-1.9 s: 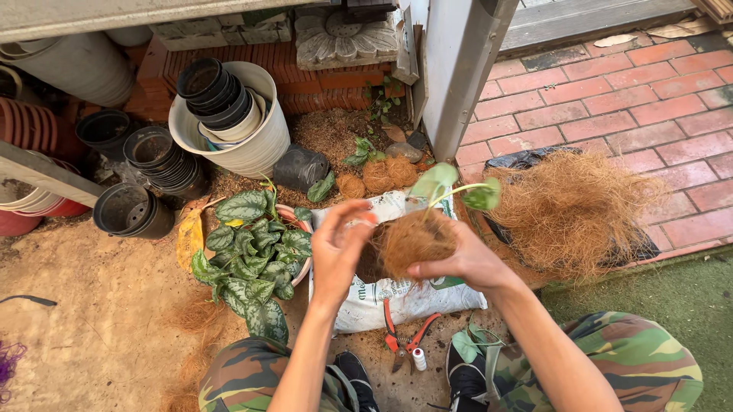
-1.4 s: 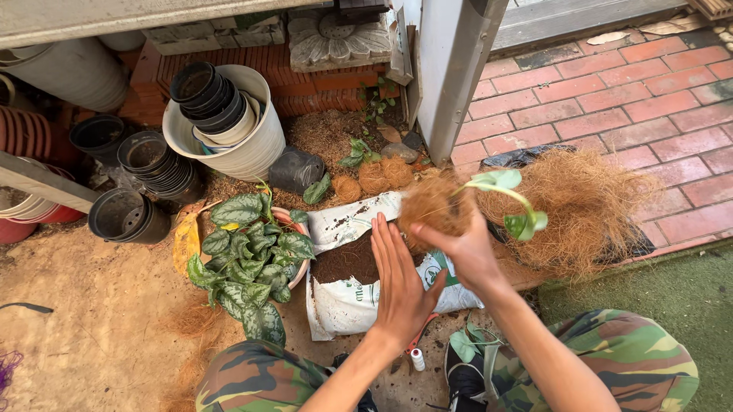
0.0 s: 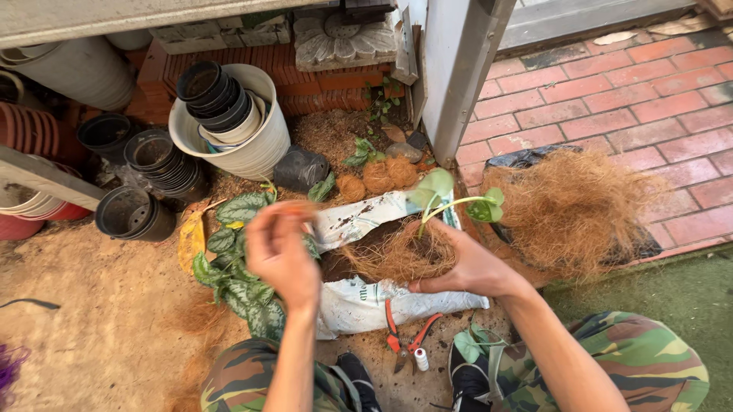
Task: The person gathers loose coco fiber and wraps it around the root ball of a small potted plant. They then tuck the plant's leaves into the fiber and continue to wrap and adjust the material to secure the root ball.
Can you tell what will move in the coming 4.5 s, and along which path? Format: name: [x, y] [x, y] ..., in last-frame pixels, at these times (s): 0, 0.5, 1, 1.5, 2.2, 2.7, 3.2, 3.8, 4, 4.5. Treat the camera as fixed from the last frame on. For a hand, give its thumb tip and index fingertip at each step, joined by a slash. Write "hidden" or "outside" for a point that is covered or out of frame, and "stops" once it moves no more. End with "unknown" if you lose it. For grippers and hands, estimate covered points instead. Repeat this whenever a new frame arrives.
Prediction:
small plant with coco-fiber-wrapped root ball: [415, 251] [420, 248] [417, 244] [416, 262] [433, 233] [412, 247] [386, 236] [414, 254] [417, 258] [420, 252]
left hand: [295, 211]/[291, 203] [415, 259]/[425, 242] [420, 250]/[416, 245] [411, 245]/[381, 226] [453, 287]/[390, 209] [433, 278]/[407, 214] [408, 249]/[378, 222] [439, 285]/[412, 229] [438, 291]/[413, 230] [442, 297]/[444, 246]
right hand: [410, 293]/[424, 218] [431, 282]/[426, 217] [410, 284]/[405, 226] [423, 306]/[404, 229] [419, 237]/[423, 207] [398, 286]/[426, 200] [375, 287]/[412, 203] [386, 261]/[388, 219] [392, 266]/[388, 222] [413, 294]/[406, 207]

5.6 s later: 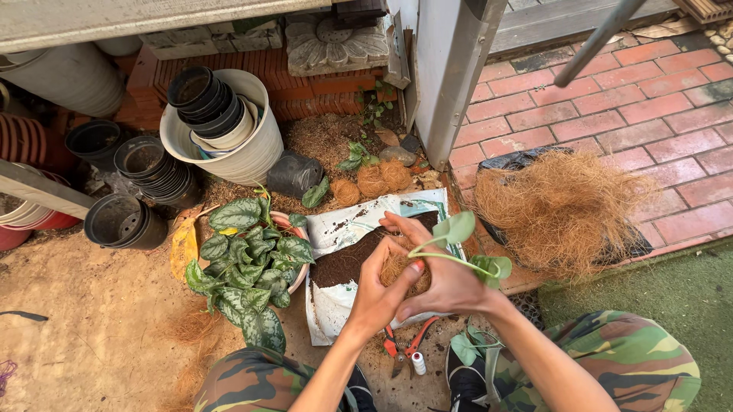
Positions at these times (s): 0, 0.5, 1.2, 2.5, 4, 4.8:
small plant with coco-fiber-wrapped root ball: [404, 272] [370, 249] [403, 266] [397, 278] [384, 258] [402, 265]
left hand: [416, 267]/[407, 264] [353, 232]/[358, 233] [418, 265]/[407, 258] [379, 241]/[343, 211] [386, 243]/[385, 228] [408, 266]/[405, 244]
right hand: [396, 318]/[390, 214] [361, 315]/[396, 214] [392, 312]/[383, 224] [387, 321]/[379, 254] [375, 312]/[389, 213] [389, 298]/[392, 215]

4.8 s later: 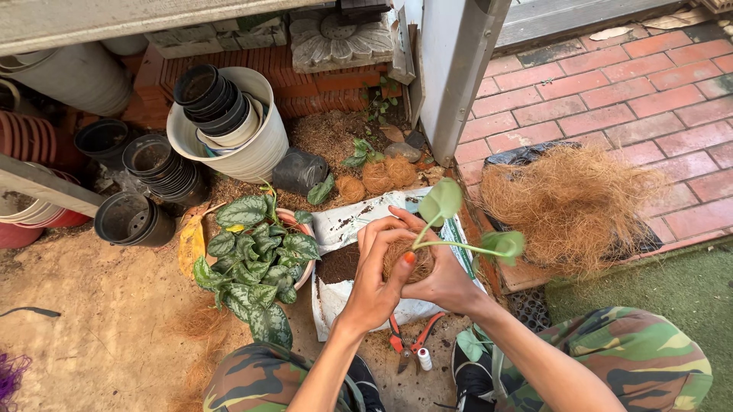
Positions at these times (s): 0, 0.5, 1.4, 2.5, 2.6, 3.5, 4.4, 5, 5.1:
small plant with coco-fiber-wrapped root ball: [408, 259] [402, 264] [410, 250] [391, 247] [373, 242] [420, 243] [402, 261] [401, 272] [401, 270]
left hand: [414, 259]/[411, 238] [398, 244]/[381, 227] [420, 323]/[356, 229] [417, 260]/[394, 226] [402, 247]/[374, 220] [425, 278]/[398, 223] [375, 236]/[405, 236] [381, 248]/[403, 242] [385, 240]/[404, 237]
right hand: [394, 291]/[399, 209] [395, 302]/[404, 204] [397, 284]/[405, 232] [405, 281]/[422, 209] [403, 285]/[416, 209] [407, 240]/[400, 231] [386, 277]/[380, 260] [384, 309]/[406, 222] [386, 309]/[409, 215]

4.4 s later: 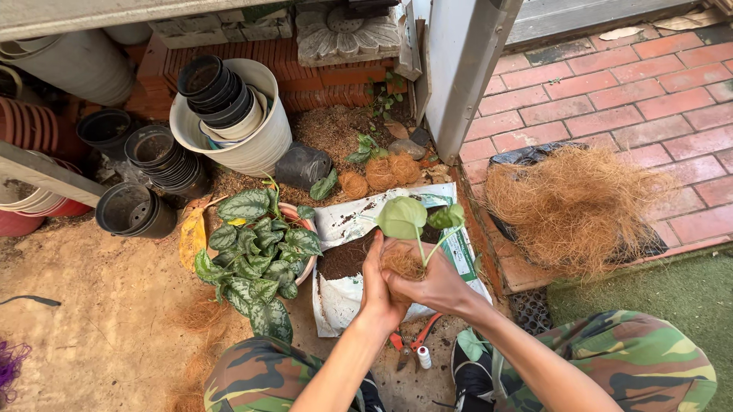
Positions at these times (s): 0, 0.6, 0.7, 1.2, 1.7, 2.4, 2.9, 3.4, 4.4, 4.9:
small plant with coco-fiber-wrapped root ball: [404, 260] [403, 271] [403, 269] [397, 256] [408, 264] [422, 287] [421, 277] [398, 266] [400, 261] [419, 251]
left hand: [377, 235]/[408, 235] [383, 246]/[405, 241] [387, 239]/[407, 236] [367, 247]/[378, 248] [384, 278]/[389, 255] [393, 235]/[433, 244] [404, 245]/[416, 234] [380, 242]/[389, 236] [378, 258]/[393, 246] [378, 251]/[382, 224]
right hand: [388, 277]/[383, 258] [386, 309]/[409, 221] [387, 308]/[412, 214] [372, 282]/[386, 226] [390, 259]/[388, 244] [421, 312]/[405, 287] [414, 316]/[404, 211] [400, 250]/[388, 220] [376, 271]/[399, 234] [404, 250]/[410, 227]

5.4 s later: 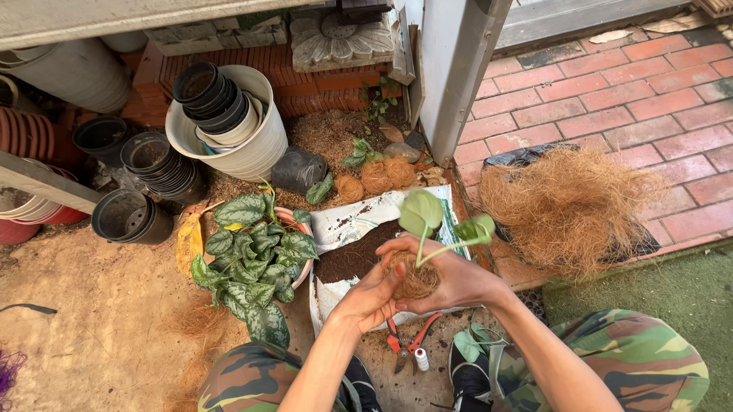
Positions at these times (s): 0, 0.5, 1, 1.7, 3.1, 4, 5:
small plant with coco-fiber-wrapped root ball: [415, 276] [394, 257] [392, 257] [392, 256] [385, 250] [401, 262] [387, 261]
left hand: [399, 263]/[411, 248] [391, 251]/[395, 236] [381, 243]/[391, 235] [379, 241]/[390, 234] [357, 233]/[376, 229] [376, 243]/[390, 244] [368, 242]/[382, 243]
right hand: [405, 311]/[381, 254] [402, 304]/[392, 213] [370, 289]/[382, 228] [381, 299]/[397, 211] [373, 294]/[402, 208] [386, 256]/[392, 239] [381, 268]/[389, 241]

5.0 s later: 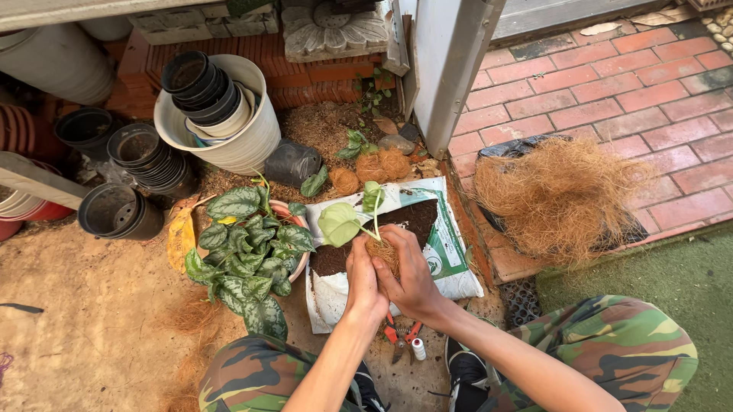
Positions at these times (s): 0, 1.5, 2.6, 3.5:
small plant with coco-fiber-wrapped root ball: [383, 254] [401, 252] [403, 251] [398, 270]
left hand: [362, 236]/[377, 236] [368, 232]/[381, 225] [372, 247]/[387, 248] [364, 232]/[397, 218]
right hand: [376, 261]/[384, 233] [393, 245]/[390, 236] [390, 250]/[390, 236] [375, 271]/[382, 254]

